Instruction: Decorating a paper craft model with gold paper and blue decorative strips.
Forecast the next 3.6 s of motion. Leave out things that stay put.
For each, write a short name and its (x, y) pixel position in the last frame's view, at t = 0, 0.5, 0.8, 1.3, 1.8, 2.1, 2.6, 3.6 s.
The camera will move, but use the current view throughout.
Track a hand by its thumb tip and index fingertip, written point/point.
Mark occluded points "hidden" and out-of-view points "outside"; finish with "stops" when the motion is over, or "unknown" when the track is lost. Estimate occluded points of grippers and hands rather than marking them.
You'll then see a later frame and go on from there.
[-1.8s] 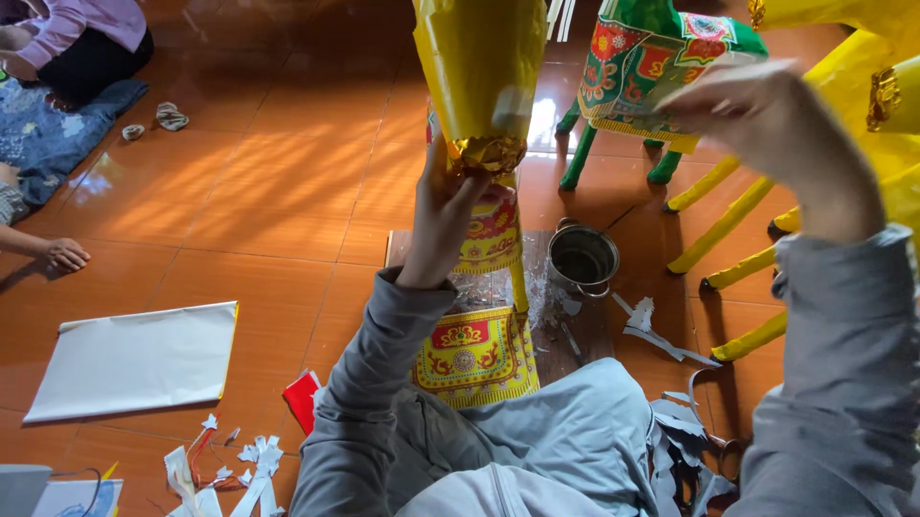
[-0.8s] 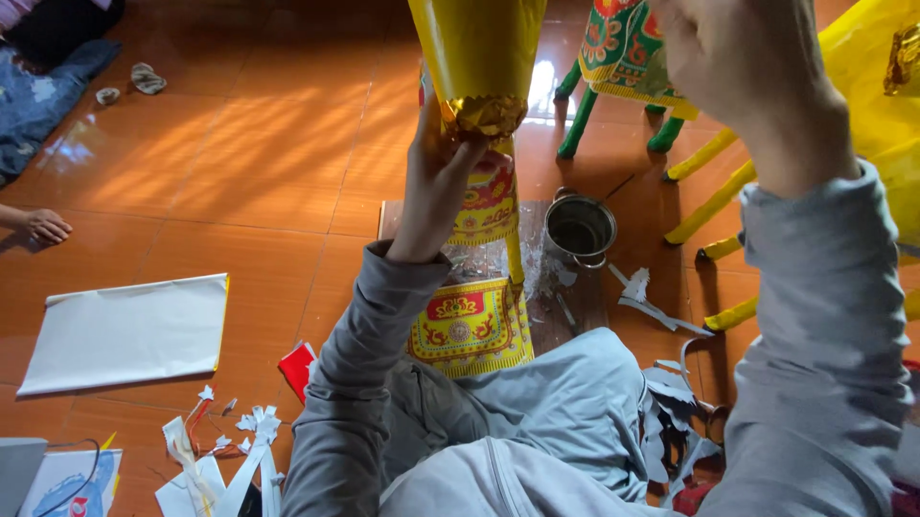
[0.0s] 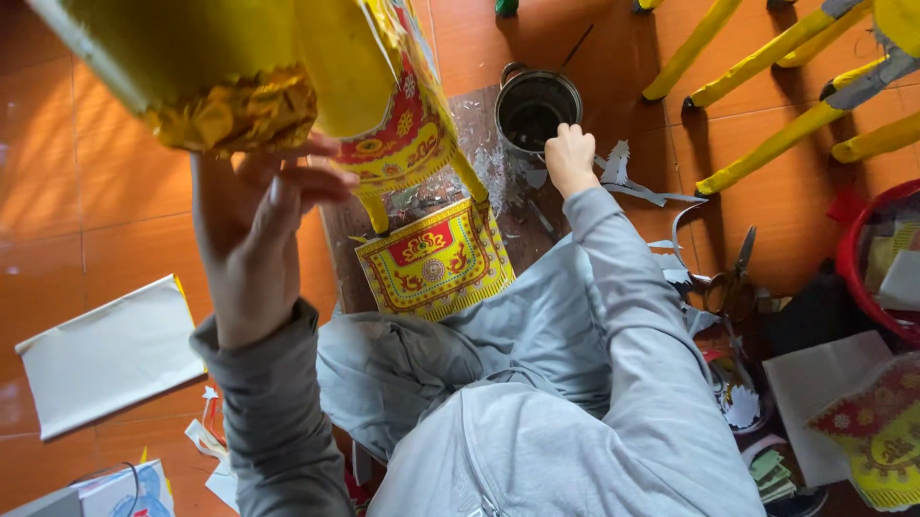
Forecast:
yellow paper horse with gold muzzle: (338, 93) (308, 84) (282, 54) (295, 56) (306, 93) (288, 114) stops
glue brush: hidden (516, 109) (404, 174) (331, 212) (403, 191) (303, 236) (395, 160) (383, 42)
left hand: (279, 178)/(251, 110) (326, 149)/(309, 76) (263, 105)/(285, 34) (156, 58)/(292, 16) (138, 79)/(262, 31) (105, 107)/(239, 62) (85, 105)/(221, 54) (150, 208)/(165, 112)
right hand: (556, 153)/(556, 153) (535, 170)/(524, 150) (450, 266)/(428, 230) (376, 289)/(343, 251) (438, 258)/(397, 229) (371, 313)/(332, 275) (426, 255)/(389, 227) (421, 95)/(415, 69)

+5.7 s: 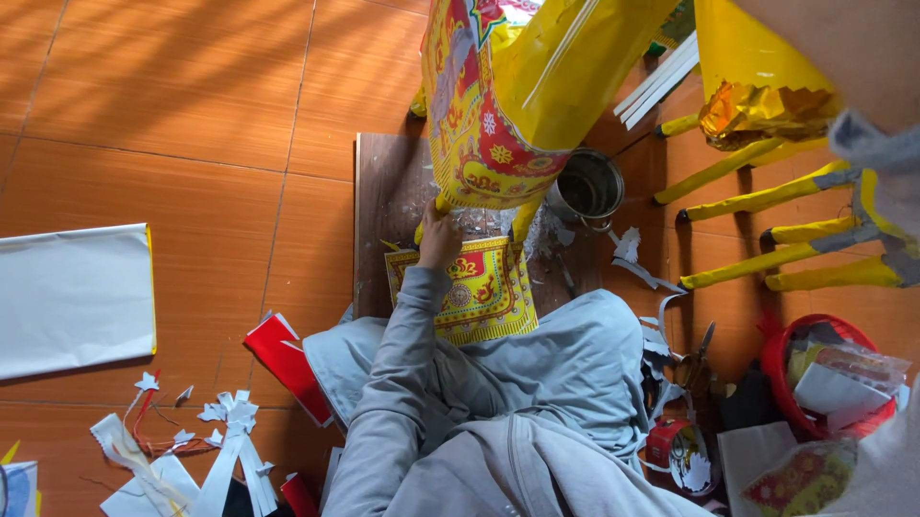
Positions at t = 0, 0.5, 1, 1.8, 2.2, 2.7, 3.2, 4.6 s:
yellow paper horse with gold muzzle: (525, 93) (515, 113) (488, 98) stops
blue serrated paper strip: hidden hidden hidden hidden (668, 295) (690, 282) (602, 294) (606, 278)
curled blue and white paper strip: hidden hidden hidden (691, 283) (647, 296) (647, 304) (630, 280) (630, 280)
left hand: (459, 228)/(452, 218) (459, 224)/(456, 210) (441, 293)/(441, 287) (455, 307)/(451, 303) (453, 319)/(451, 315) (455, 322)/(453, 319) (525, 320)/(538, 303) (481, 274)/(486, 270)

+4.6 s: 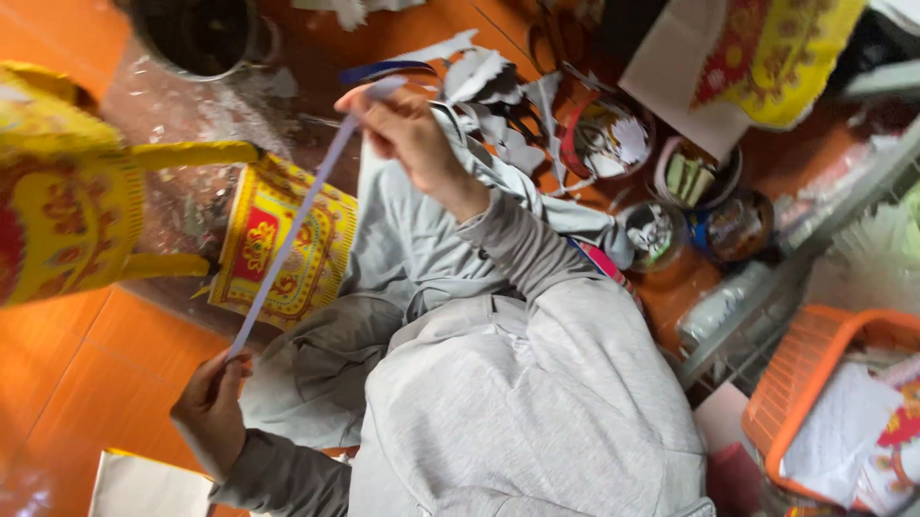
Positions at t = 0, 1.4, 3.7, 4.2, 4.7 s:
blue serrated paper strip: (299, 218) outside outside outside outside
left hand: (232, 365)/(234, 352) outside outside outside outside

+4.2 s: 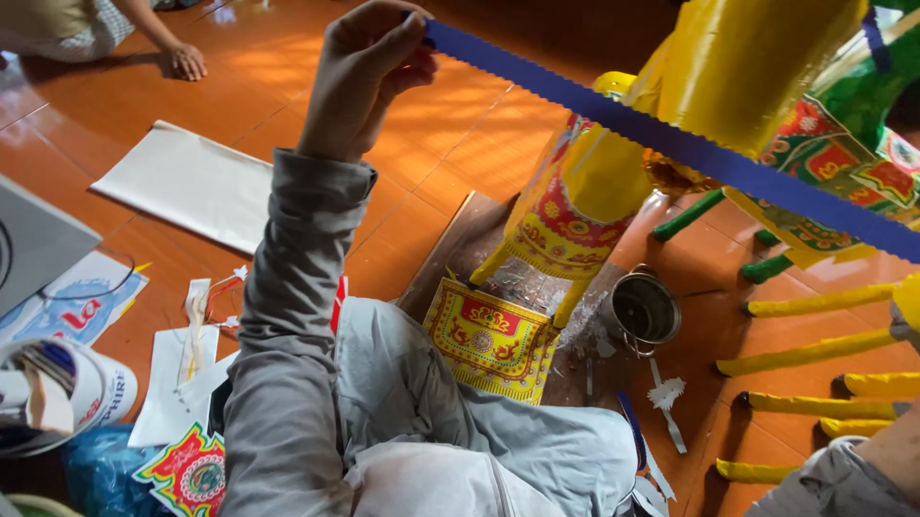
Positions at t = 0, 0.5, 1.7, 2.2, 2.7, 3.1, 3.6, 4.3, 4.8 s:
blue serrated paper strip: (676, 144) (706, 145) (688, 145) (612, 139) (600, 138) (594, 144) (646, 144) (717, 258) (640, 451)
left hand: (411, 18)/(423, 22) (407, 0)/(421, 7) (482, 74)/(485, 78) (575, 101)/(585, 95) (587, 92)/(600, 95) (585, 90)/(597, 93) (514, 54)/(525, 50) (393, 56)/(402, 71) (507, 376)/(520, 362)

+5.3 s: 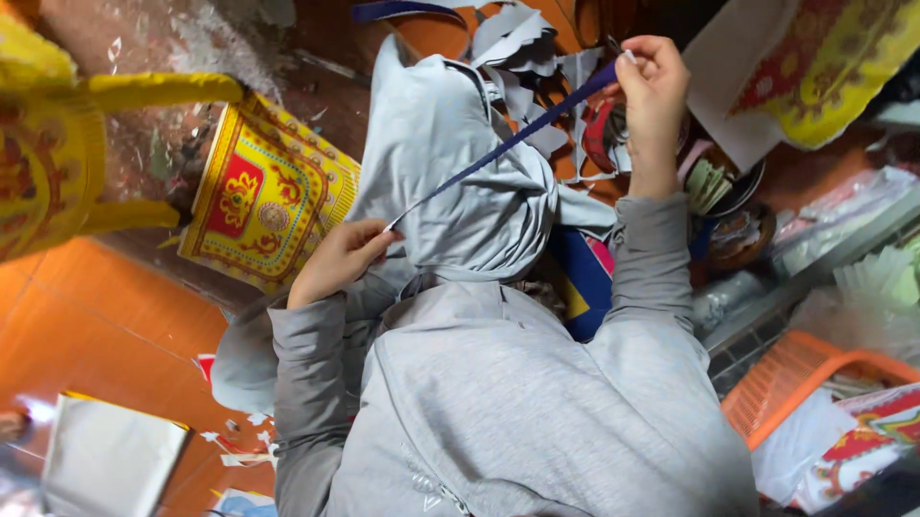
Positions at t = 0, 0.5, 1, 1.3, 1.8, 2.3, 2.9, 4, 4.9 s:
blue serrated paper strip: (510, 142) (506, 125) (449, 143) (441, 143) (431, 146) (440, 161) (426, 164) (401, 168) (316, 142)
left hand: (390, 237)/(396, 243) (373, 209)/(385, 190) (377, 203)/(388, 182) (374, 207)/(384, 188) (364, 201)/(347, 159) (409, 174)/(408, 165) (406, 168)/(404, 163) (379, 184)/(374, 176) (254, 218)/(227, 218)
right hand: (624, 55)/(625, 47) (635, 57)/(640, 44) (479, 148)/(469, 118) (455, 145)/(457, 137) (449, 144)/(451, 139) (425, 166)/(425, 159) (416, 163)/(422, 154) (414, 157)/(415, 153) (320, 141)/(320, 133)

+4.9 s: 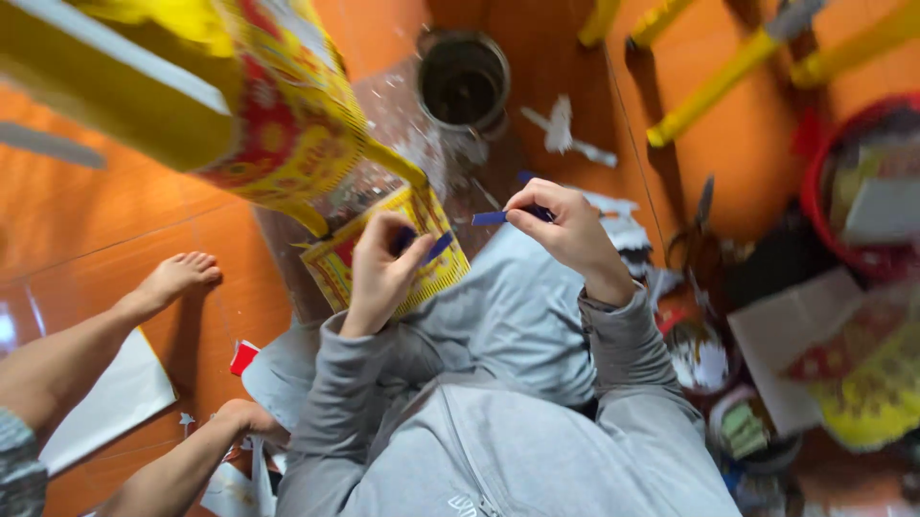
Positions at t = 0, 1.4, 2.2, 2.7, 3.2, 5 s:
blue serrated paper strip: (489, 218) (205, 78) (238, 203) (238, 203) (238, 203) hidden
right hand: (508, 219)/(510, 215) (207, 147)/(167, 98) (696, 192)/(690, 185) (682, 226)/(686, 223) (674, 232)/(681, 221) (685, 220)/(680, 215)

